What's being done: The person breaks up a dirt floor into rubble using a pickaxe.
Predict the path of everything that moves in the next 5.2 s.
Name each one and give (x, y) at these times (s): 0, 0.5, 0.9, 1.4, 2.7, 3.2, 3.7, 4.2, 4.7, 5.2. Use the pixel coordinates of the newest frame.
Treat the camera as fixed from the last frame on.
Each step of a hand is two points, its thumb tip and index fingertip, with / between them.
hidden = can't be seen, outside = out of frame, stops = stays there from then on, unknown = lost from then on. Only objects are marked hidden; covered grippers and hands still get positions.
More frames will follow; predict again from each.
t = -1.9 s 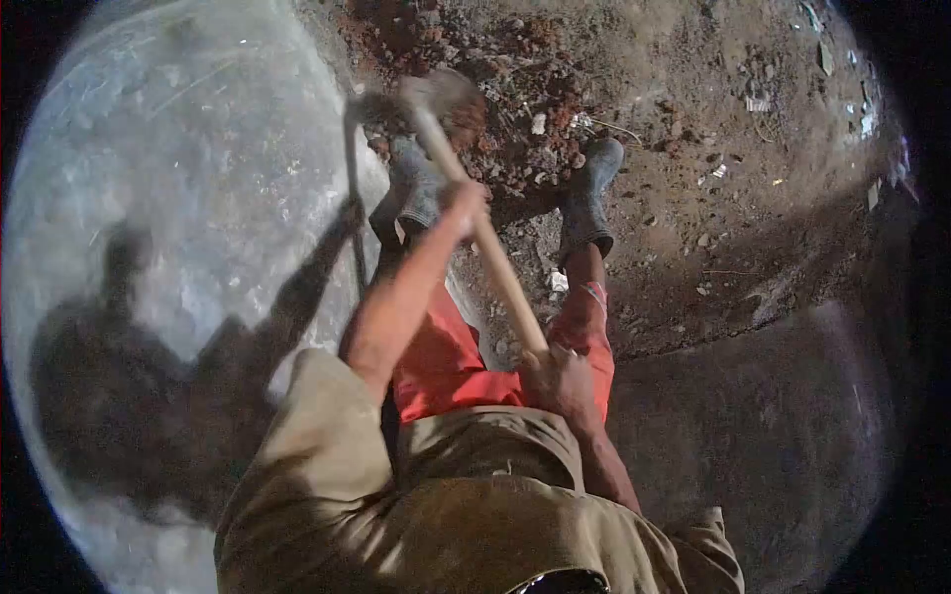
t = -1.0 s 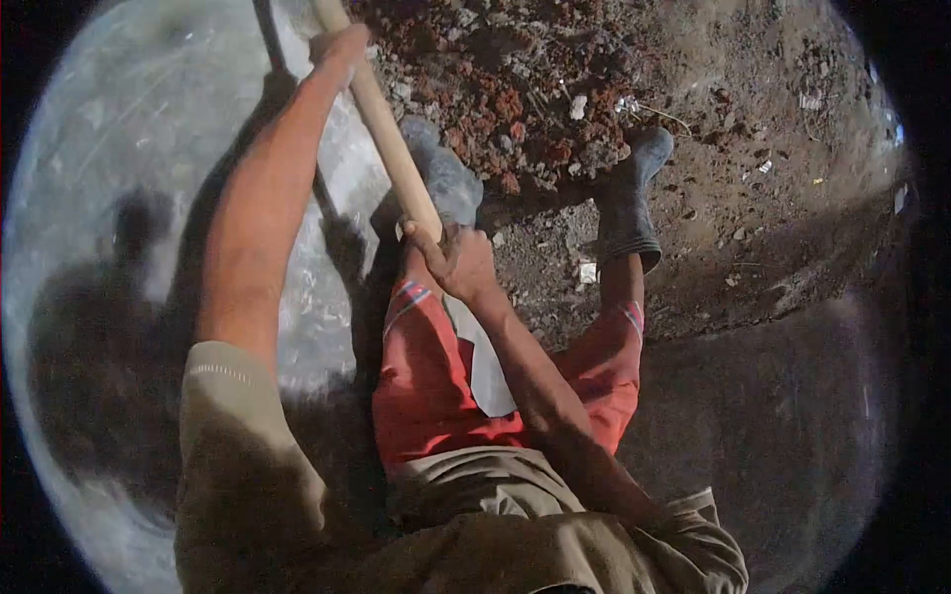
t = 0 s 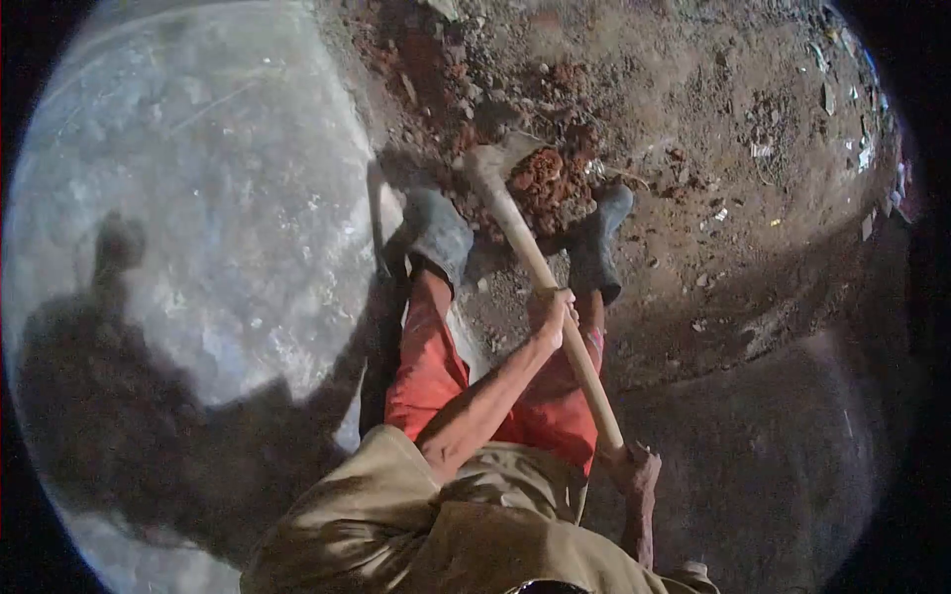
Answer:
wooden-handled pickaxe: (538, 273) (298, 126) (379, 87) (376, 78) (387, 90) (377, 80) (357, 99) (355, 88) (380, 128) (375, 115)
left hand: (565, 291)/(561, 295) (378, 106)/(381, 111) (407, 90)/(404, 95) (392, 74)/(389, 80) (406, 97)/(403, 101) (396, 81)/(390, 86) (367, 73)/(367, 80) (380, 88)/(376, 96) (394, 123)/(391, 128) (378, 79)/(373, 85)
right hand: (604, 451)/(623, 446) (474, 200)/(479, 178) (462, 218)/(467, 196) (433, 216)/(444, 204) (447, 238)/(459, 225) (436, 212)/(447, 205) (397, 239)/(414, 231) (430, 239)/(443, 231) (399, 294)/(407, 281) (409, 235)/(421, 231)

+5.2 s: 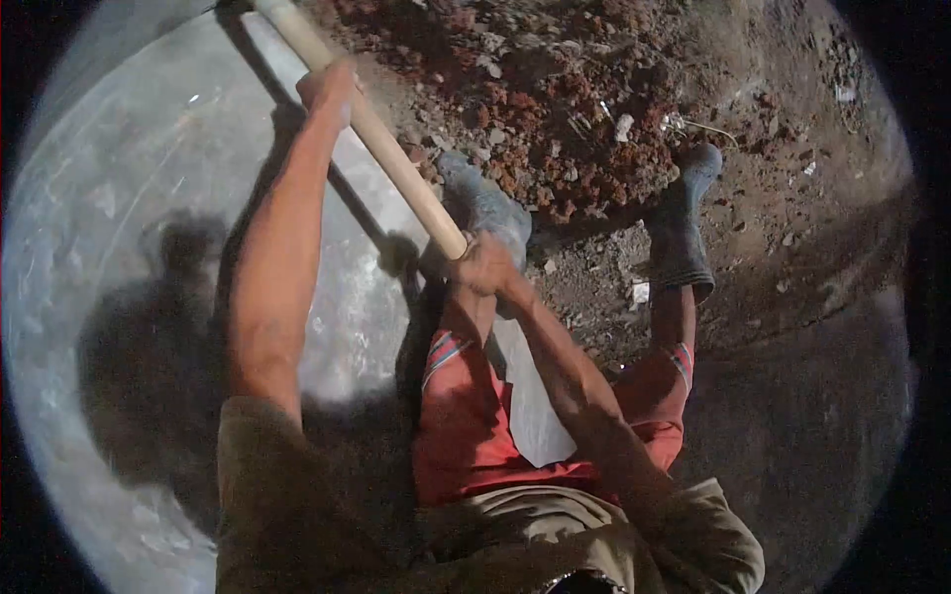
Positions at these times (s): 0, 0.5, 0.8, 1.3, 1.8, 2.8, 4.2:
wooden-handled pickaxe: (357, 116) (328, 109) (357, 131) (472, 233) (692, 336) (519, 332) (521, 406)
left hand: (348, 63)/(345, 71) (328, 56)/(330, 60) (355, 79)/(359, 89) (462, 177)/(460, 186) (677, 281)/(674, 289) (529, 290)/(531, 297) (527, 405)/(534, 394)
right hand: (446, 272)/(463, 256) (426, 293)/(445, 276) (456, 308)/(480, 287) (541, 411)/(546, 400) (751, 464)/(759, 450) (569, 443)/(576, 433) (562, 436)/(578, 408)

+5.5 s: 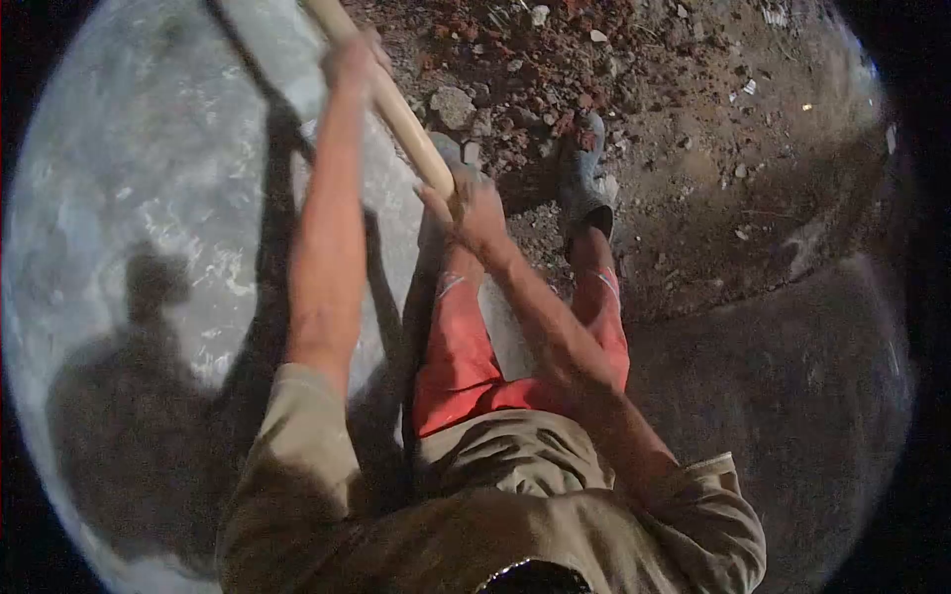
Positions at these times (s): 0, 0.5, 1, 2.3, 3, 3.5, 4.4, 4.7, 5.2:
wooden-handled pickaxe: (379, 89) (341, 92) (342, 94) (341, 125) (390, 143) (446, 171) (604, 224) (406, 87) (361, 116)
left hand: (369, 43)/(375, 53) (339, 50)/(336, 63) (362, 19)/(357, 24) (367, 92)/(357, 98) (402, 95)/(393, 97) (433, 138)/(426, 146) (631, 240)/(627, 248) (404, 49)/(409, 53) (347, 32)/(350, 39)
right hand: (422, 202)/(455, 197) (402, 212)/(435, 195) (345, 188)/(376, 193) (489, 307)/(511, 283) (427, 301)/(446, 292) (487, 290)/(489, 306) (661, 397)/(664, 384) (485, 248)/(500, 232) (377, 201)/(396, 232)

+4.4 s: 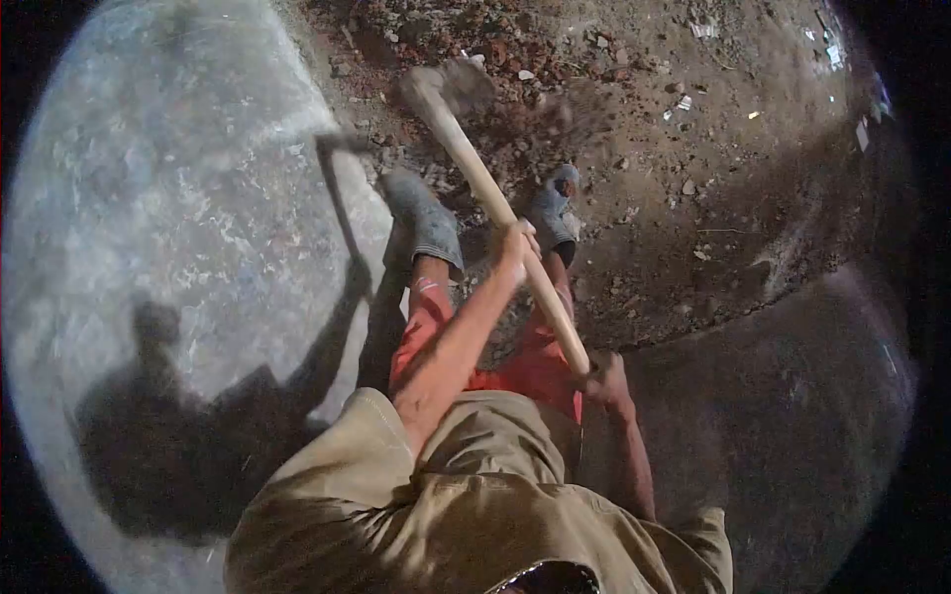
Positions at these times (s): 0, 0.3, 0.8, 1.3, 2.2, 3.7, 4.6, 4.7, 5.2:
wooden-handled pickaxe: (498, 208) (353, 115) (333, 141) (388, 195) (430, 198) (447, 264) (387, 147) (370, 141) (388, 197)
left hand: (524, 220)/(523, 228) (358, 91)/(362, 94) (333, 80)/(336, 85) (388, 143)/(381, 148) (460, 202)/(455, 206) (462, 262)/(461, 272) (387, 103)/(389, 107) (364, 93)/(367, 98) (389, 161)/(388, 169)
right hand: (577, 374)/(582, 363) (398, 224)/(417, 218) (331, 192)/(344, 218) (419, 276)/(426, 284) (529, 356)/(538, 339) (443, 360)/(445, 369) (426, 246)/(443, 237) (397, 226)/(412, 222) (422, 297)/(435, 294)

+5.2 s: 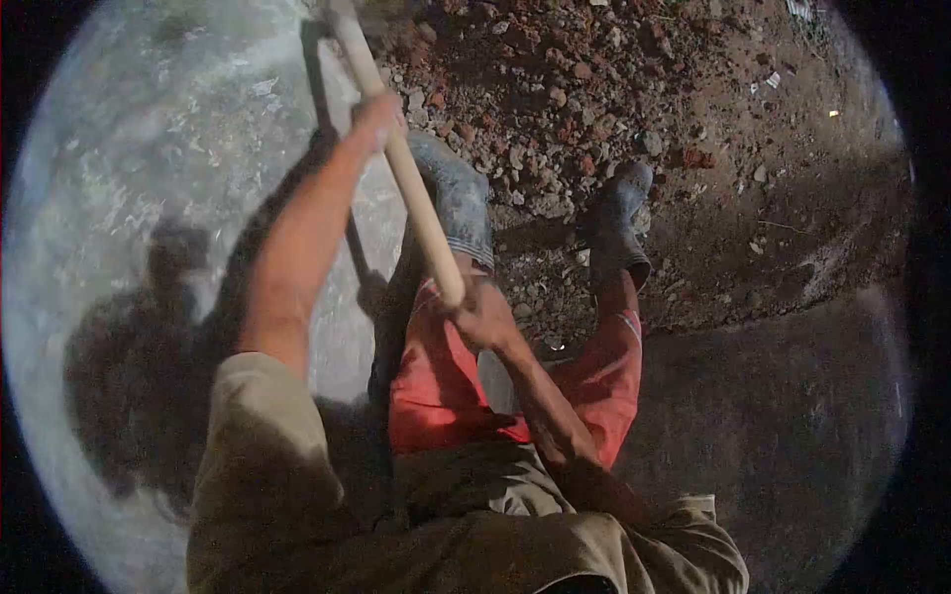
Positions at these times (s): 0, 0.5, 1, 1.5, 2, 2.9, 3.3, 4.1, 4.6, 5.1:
wooden-handled pickaxe: (397, 151) (522, 262) (369, 83) (410, 166) (510, 246) (396, 137) (535, 262) (378, 67) (474, 169) (677, 313)
left hand: (399, 97)/(398, 109) (541, 249)/(537, 256) (355, 35)/(358, 43) (415, 143)/(416, 150) (530, 240)/(525, 245) (398, 97)/(394, 106) (530, 224)/(532, 229) outside (481, 152)/(480, 160) (690, 310)/(685, 312)
right hand: (446, 303)/(463, 295) (594, 446)/(599, 425) (438, 208)/(455, 197) (503, 312)/(513, 300) (604, 419)/(606, 406) (465, 298)/(479, 284) (599, 426)/(606, 413) (394, 160)/(395, 156) (537, 329)/(534, 321) (670, 478)/(685, 459)

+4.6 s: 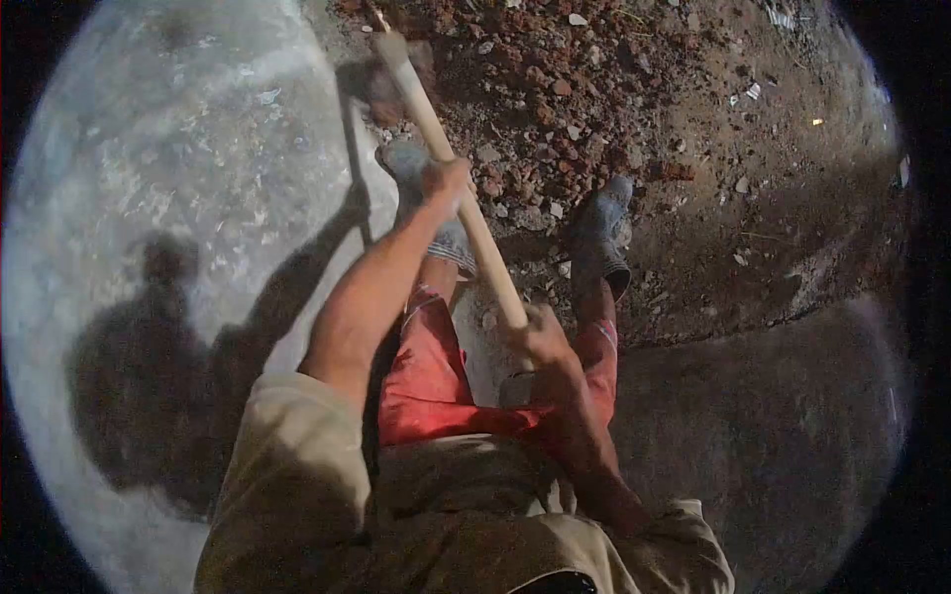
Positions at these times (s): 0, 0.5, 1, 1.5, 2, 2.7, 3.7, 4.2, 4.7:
wooden-handled pickaxe: (453, 178) (648, 314) (572, 488) (513, 482) (503, 513) (636, 500) (440, 425) (418, 242) (373, 248)
left hand: (462, 164)/(462, 172) (661, 311)/(656, 313) (571, 444)/(554, 439) (416, 398)/(427, 405) (454, 386)/(456, 392) (570, 481)/(577, 468) (395, 378)/(401, 371) (424, 197)/(427, 211) (386, 225)/(385, 230)
right hand: (509, 328)/(507, 320) (649, 483)/(663, 463) (627, 523)/(637, 504) (604, 509)/(615, 495) (556, 572)/(581, 557) (716, 499)/(730, 479) (551, 517)/(569, 503) (429, 358)/(451, 345) (442, 361)/(457, 340)

